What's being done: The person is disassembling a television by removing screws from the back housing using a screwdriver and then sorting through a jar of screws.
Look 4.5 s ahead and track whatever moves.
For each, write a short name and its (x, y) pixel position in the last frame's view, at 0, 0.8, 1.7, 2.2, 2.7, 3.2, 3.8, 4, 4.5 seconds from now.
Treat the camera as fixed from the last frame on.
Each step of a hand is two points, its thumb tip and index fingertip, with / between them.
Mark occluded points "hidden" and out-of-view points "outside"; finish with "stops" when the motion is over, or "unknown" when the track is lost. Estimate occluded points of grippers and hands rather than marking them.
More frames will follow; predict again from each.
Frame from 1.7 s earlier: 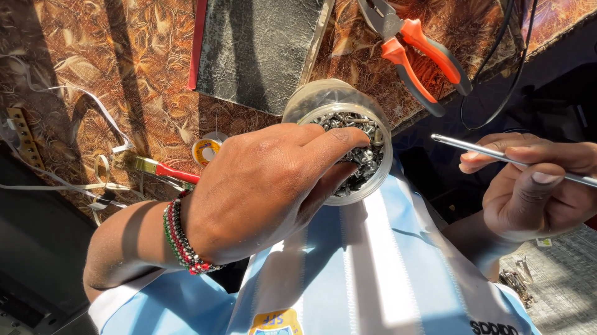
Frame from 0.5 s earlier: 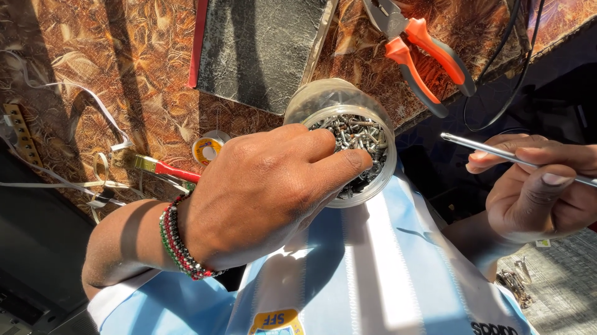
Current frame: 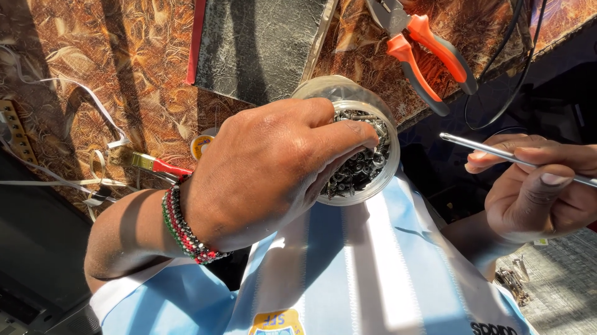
left hand: (350, 153)/(360, 146) (373, 169)/(359, 186) (362, 165)/(355, 189) (343, 188)/(319, 198) (344, 187)/(342, 181) (352, 177)/(330, 172) (322, 175)/(328, 156) (317, 174)/(345, 151) (324, 163)/(321, 190)

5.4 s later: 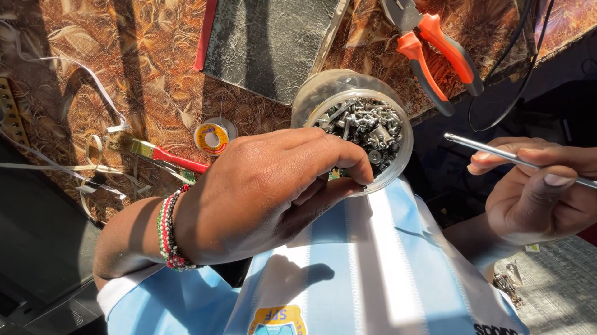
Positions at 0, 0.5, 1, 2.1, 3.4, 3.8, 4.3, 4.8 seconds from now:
screwdriver with black and yellow handle: (554, 171) (551, 174) (558, 169) (558, 209) (568, 194) (576, 192) (578, 199) (573, 192)
left hand: (356, 185)/(361, 180) (293, 166)/(305, 166) (367, 157)/(372, 112) (357, 175)/(349, 122) (338, 114)/(353, 114) (342, 124)/(352, 114) (337, 119)/(343, 143) (287, 98)/(288, 136)
right hand: (565, 173)/(522, 159) (561, 175)/(520, 159) (548, 164)/(512, 162) outside/(533, 188) (532, 186)/(489, 158) (545, 188)/(493, 158) (548, 193)/(499, 163) (558, 187)/(506, 164)

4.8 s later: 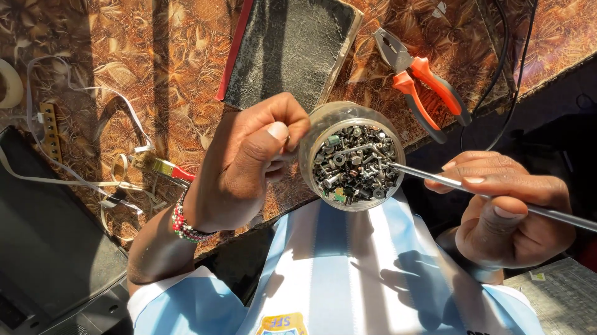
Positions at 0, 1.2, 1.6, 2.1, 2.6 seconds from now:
screwdriver with black and yellow handle: (527, 207) (492, 187) (498, 137) (507, 159) (537, 176)
long silver screw: (354, 149) (345, 153) (356, 151) (361, 147) (360, 160)
left hand: (290, 127)/(290, 156) (333, 169)/(330, 160) (326, 162)/(345, 136) (323, 164)/(329, 173) (329, 164)/(324, 174)
right hand: (513, 203)/(476, 184) (421, 167)/(395, 156) (429, 137)/(398, 135) (437, 156)/(407, 150) (500, 175)/(461, 158)

